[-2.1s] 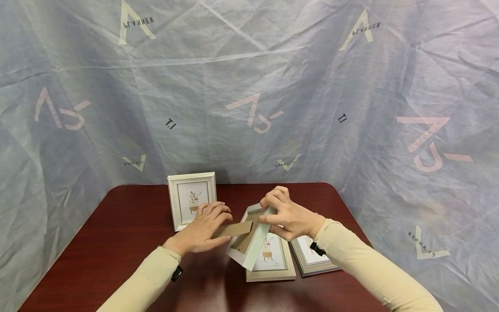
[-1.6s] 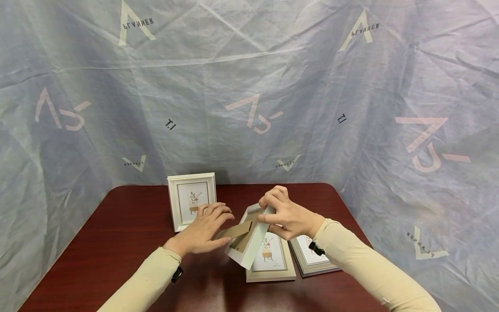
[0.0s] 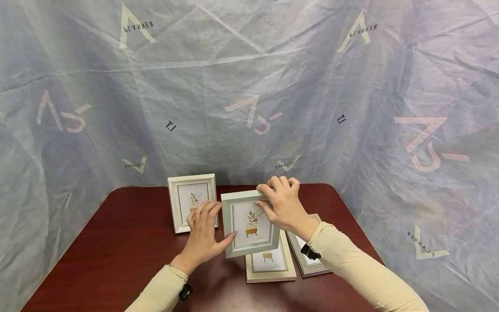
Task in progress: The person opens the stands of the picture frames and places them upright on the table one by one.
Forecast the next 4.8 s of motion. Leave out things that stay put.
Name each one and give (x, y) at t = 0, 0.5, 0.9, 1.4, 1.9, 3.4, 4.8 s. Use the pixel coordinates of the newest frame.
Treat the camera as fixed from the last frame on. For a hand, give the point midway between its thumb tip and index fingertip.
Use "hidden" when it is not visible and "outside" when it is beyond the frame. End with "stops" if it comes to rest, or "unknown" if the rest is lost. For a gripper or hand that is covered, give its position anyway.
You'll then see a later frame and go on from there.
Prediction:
pale green picture frame: (250, 224) (248, 226) (245, 230) (238, 230) (224, 231) (187, 240) (184, 243)
left hand: (228, 221) (226, 221) (223, 225) (216, 226) (202, 227) (166, 238) (162, 241)
right hand: (257, 197) (255, 198) (252, 202) (245, 203) (229, 205) (192, 217) (187, 217)

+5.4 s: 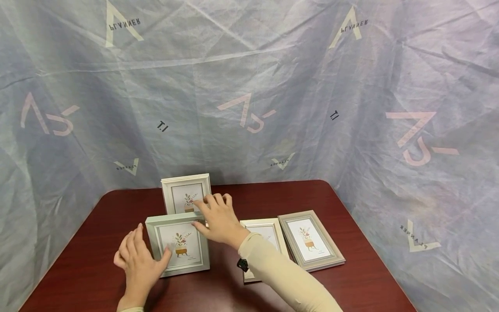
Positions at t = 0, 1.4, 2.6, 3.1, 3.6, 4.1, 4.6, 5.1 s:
left hand: (153, 238) (227, 248) (243, 253) (244, 254) (244, 256) (244, 251) (243, 244) (237, 234)
right hand: (194, 213) (257, 213) (258, 225) (260, 226) (260, 226) (263, 219) stops

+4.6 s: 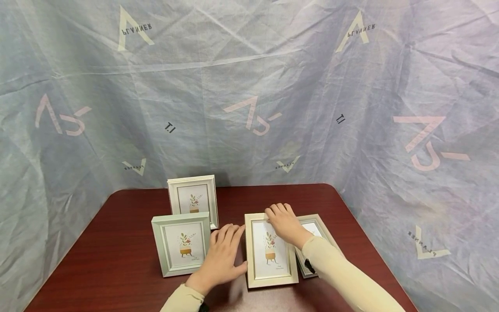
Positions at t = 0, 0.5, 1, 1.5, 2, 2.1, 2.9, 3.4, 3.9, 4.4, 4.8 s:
cream picture frame with gold trim: (271, 250) (269, 252) (270, 252) (270, 249) (270, 246) (269, 246) (264, 243) (262, 239) (261, 232) stops
left hand: (247, 245) (241, 235) (241, 236) (239, 235) (238, 233) (237, 233) (236, 234) (236, 232) (234, 230) (237, 232) (245, 237)
right hand: (268, 219) (267, 221) (268, 221) (270, 217) (271, 213) (270, 215) (271, 224) (274, 227) (279, 227) (278, 227) (275, 226)

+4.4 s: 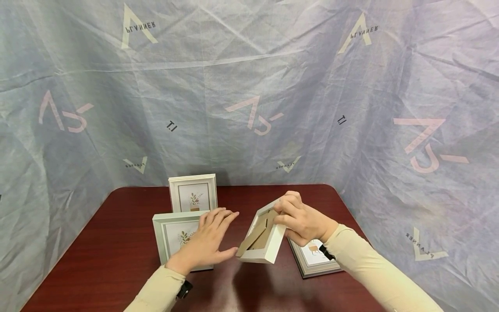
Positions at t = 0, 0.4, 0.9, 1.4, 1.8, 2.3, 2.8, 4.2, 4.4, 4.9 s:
cream picture frame with gold trim: (263, 233) (261, 233) (262, 233) (261, 233) (261, 235) (259, 235) (259, 233) (262, 221) stops
left hand: (238, 232) (245, 236) (248, 240) (244, 236) (238, 231) (238, 229) (236, 226) (238, 221) stops
right hand: (279, 227) (276, 227) (276, 227) (277, 227) (276, 229) (275, 229) (273, 226) (266, 198) (266, 197) (263, 200)

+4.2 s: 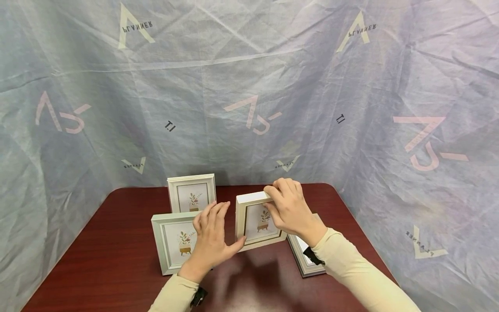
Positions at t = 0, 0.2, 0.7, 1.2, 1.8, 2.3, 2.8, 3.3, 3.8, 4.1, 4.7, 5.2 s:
cream picture frame with gold trim: (261, 221) (261, 221) (260, 224) (258, 223) (256, 225) (254, 229) (252, 234) stops
left hand: (237, 222) (239, 222) (238, 223) (237, 221) (236, 221) (235, 226) (233, 230) (233, 231) (235, 229) (237, 231) (253, 245) (264, 260)
right hand: (265, 198) (264, 197) (262, 200) (259, 200) (256, 202) (254, 207) (251, 211) (251, 211) (252, 208) (256, 205) (287, 193) (305, 205)

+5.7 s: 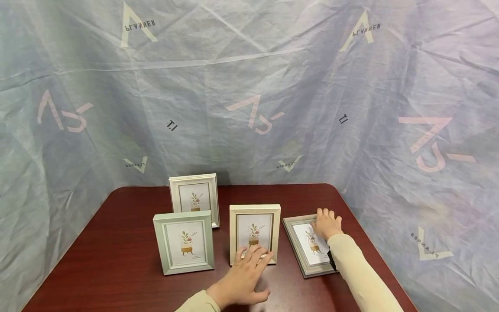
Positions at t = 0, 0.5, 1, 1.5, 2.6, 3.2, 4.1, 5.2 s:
gray-brown picture frame: (316, 244) (316, 244) (316, 244) (312, 242) (318, 236) (325, 228) (329, 210) (330, 197)
left hand: (272, 274) (278, 286) (278, 289) (276, 285) (273, 282) (273, 279) (260, 227) (249, 212)
right hand: (317, 217) (323, 224) (323, 225) (320, 220) (319, 209) (322, 204) (317, 192) (317, 181)

